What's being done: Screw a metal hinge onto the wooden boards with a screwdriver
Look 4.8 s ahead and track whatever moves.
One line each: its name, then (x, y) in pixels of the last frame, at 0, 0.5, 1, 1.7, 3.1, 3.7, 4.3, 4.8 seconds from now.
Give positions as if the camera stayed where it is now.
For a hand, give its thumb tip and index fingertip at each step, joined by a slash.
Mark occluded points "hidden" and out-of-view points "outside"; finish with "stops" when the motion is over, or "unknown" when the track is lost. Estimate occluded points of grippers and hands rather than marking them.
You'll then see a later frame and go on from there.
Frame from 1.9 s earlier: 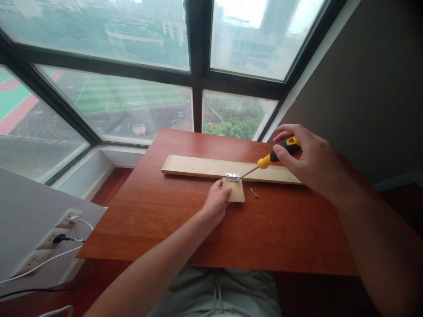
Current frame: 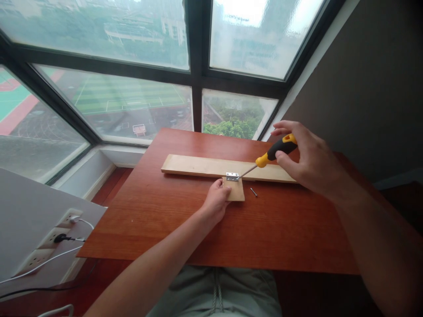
yellow and black screwdriver: (268, 157) (268, 156) (266, 155) (268, 156) (268, 155) (273, 152) (278, 153) (289, 168)
silver screw: (238, 179) (238, 178) (238, 179) (238, 179) (238, 178) (240, 177) (242, 179) (252, 193)
right hand: (276, 152)/(272, 128) (275, 152)/(273, 130) (274, 152)/(272, 133) (277, 149)/(274, 135) (271, 148)/(273, 133) (282, 150)/(279, 127) (289, 149)/(288, 126) (299, 162)/(298, 147)

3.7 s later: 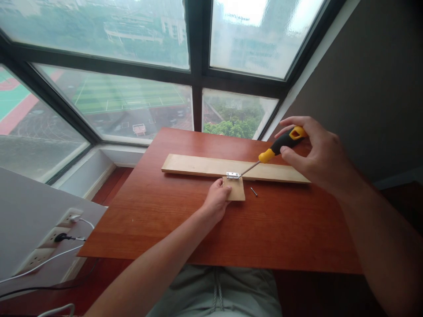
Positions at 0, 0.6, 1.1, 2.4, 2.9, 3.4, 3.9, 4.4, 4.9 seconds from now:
yellow and black screwdriver: (273, 151) (278, 152) (289, 168) (287, 168) (290, 168) (293, 169) (292, 169) (285, 166) (261, 146)
small square wooden board: (234, 188) (234, 189) (233, 189) (220, 188) (220, 188) (220, 188) (227, 191) (227, 191) (225, 195)
silver screw: (240, 176) (242, 179) (253, 192) (250, 190) (249, 191) stops
left hand: (235, 189)/(232, 179) (235, 189)/(232, 180) (235, 188)/(234, 181) (246, 193)/(243, 197) (248, 191)/(248, 193) (245, 192)/(244, 194) (225, 194)/(226, 197) (229, 206)/(229, 208) (221, 167)/(225, 161)
right hand: (283, 149)/(280, 126) (290, 149)/(288, 125) (299, 161)/(299, 146) (297, 163)/(296, 146) (301, 163)/(300, 146) (304, 164)/(304, 148) (303, 164)/(303, 149) (296, 161)/(296, 145) (271, 135)/(274, 119)

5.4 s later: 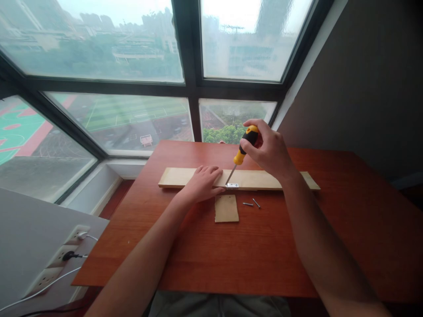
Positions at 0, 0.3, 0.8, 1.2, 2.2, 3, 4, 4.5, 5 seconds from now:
right hand: (245, 141)/(243, 129) (246, 141)/(244, 126) (243, 142)/(244, 129) (240, 145)/(242, 131) (235, 146)/(233, 132) (235, 146)/(231, 131) (236, 145)/(234, 126) stops

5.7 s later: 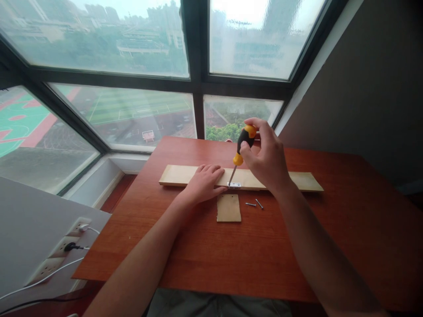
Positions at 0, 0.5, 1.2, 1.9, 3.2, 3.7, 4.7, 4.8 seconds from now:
yellow and black screwdriver: (241, 155) (241, 156) (241, 154) (241, 157) (243, 156) (243, 157) (253, 157) (253, 157)
right hand: (245, 144)/(244, 124) (243, 142)/(242, 126) (240, 143)/(243, 125) (241, 146)/(242, 129) (243, 145)/(245, 128) (242, 144)/(244, 127) (257, 146)/(251, 129) (256, 146)/(251, 129)

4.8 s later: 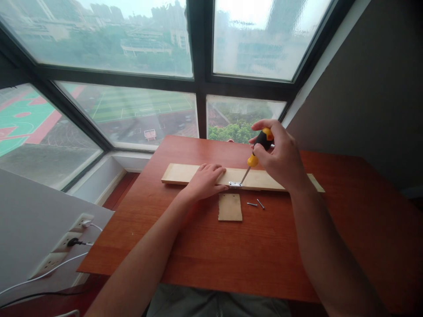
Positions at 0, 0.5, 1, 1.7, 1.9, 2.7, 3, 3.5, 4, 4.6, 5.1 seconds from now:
right hand: (259, 146)/(254, 129) (255, 148)/(250, 132) (251, 141)/(252, 131) (253, 139)/(252, 131) (253, 141)/(251, 132) (254, 146)/(253, 127) (255, 142)/(256, 134) (257, 143)/(257, 131) (260, 145)/(258, 134) (259, 140)/(259, 135) (261, 145)/(257, 134)

